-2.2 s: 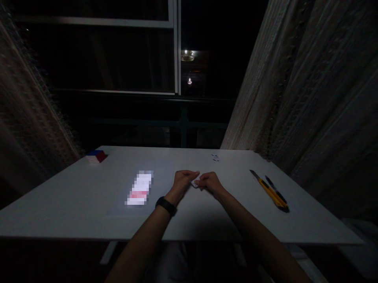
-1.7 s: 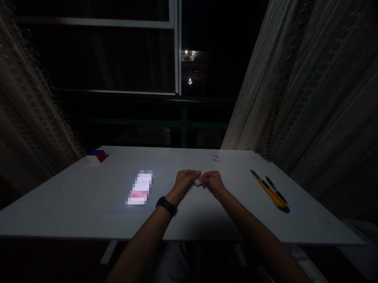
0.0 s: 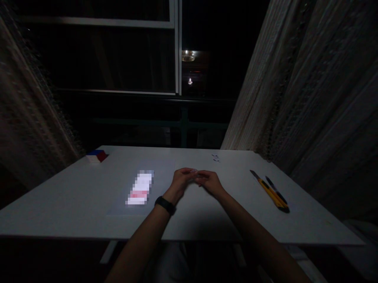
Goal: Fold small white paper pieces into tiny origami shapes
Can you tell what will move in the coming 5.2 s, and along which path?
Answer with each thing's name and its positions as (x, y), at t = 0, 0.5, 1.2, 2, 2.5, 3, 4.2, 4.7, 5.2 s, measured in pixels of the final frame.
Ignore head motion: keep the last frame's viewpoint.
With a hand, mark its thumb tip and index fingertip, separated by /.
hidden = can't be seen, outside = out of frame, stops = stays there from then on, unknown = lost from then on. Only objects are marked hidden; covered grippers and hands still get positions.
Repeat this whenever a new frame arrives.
left hand: (198, 173)/(196, 171) (194, 172)/(197, 164) (198, 171)/(197, 170) (195, 169)/(191, 167) (196, 170)/(193, 168) (199, 174)/(195, 169) (198, 172)/(197, 171) stops
right hand: (195, 180)/(194, 174) (203, 174)/(200, 168) (200, 171)/(202, 164) (199, 174)/(200, 165) (201, 178)/(199, 173) (198, 178)/(197, 176) (199, 173)/(200, 172) stops

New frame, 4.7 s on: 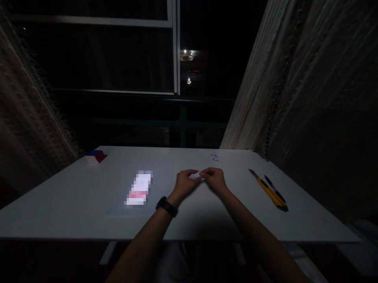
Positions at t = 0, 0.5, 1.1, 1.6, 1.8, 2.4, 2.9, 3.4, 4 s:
left hand: (201, 178)/(199, 173) (200, 176)/(198, 173) (200, 176)/(197, 174) (201, 178)/(197, 176) (201, 177)/(197, 173) (202, 181)/(199, 175) (202, 182)/(197, 182) (200, 180)/(195, 179) unknown

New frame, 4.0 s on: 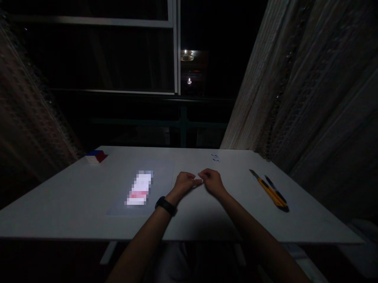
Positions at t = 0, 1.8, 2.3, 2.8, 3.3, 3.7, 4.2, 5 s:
right hand: (199, 174)/(199, 177) (200, 179)/(201, 171) (195, 183)/(195, 172) (194, 184)/(195, 174) (196, 181)/(197, 173) (196, 179)/(198, 173) (200, 170)/(202, 174) (200, 173)/(201, 173)

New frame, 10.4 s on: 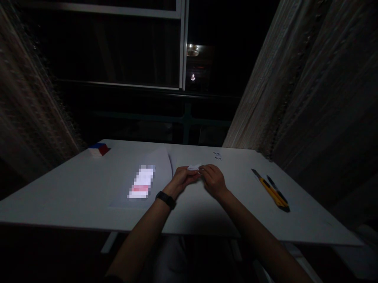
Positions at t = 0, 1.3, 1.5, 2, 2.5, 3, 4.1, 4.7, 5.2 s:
left hand: (198, 173)/(197, 169) (198, 173)/(197, 169) (197, 172)/(196, 170) (198, 169)/(196, 168) (196, 166)/(195, 165) (196, 167)/(194, 166) (196, 167)/(195, 177) stops
right hand: (203, 174)/(197, 171) (204, 174)/(198, 173) (203, 174)/(197, 172) (204, 174)/(197, 171) (202, 165)/(200, 175) (197, 167)/(199, 175) stops

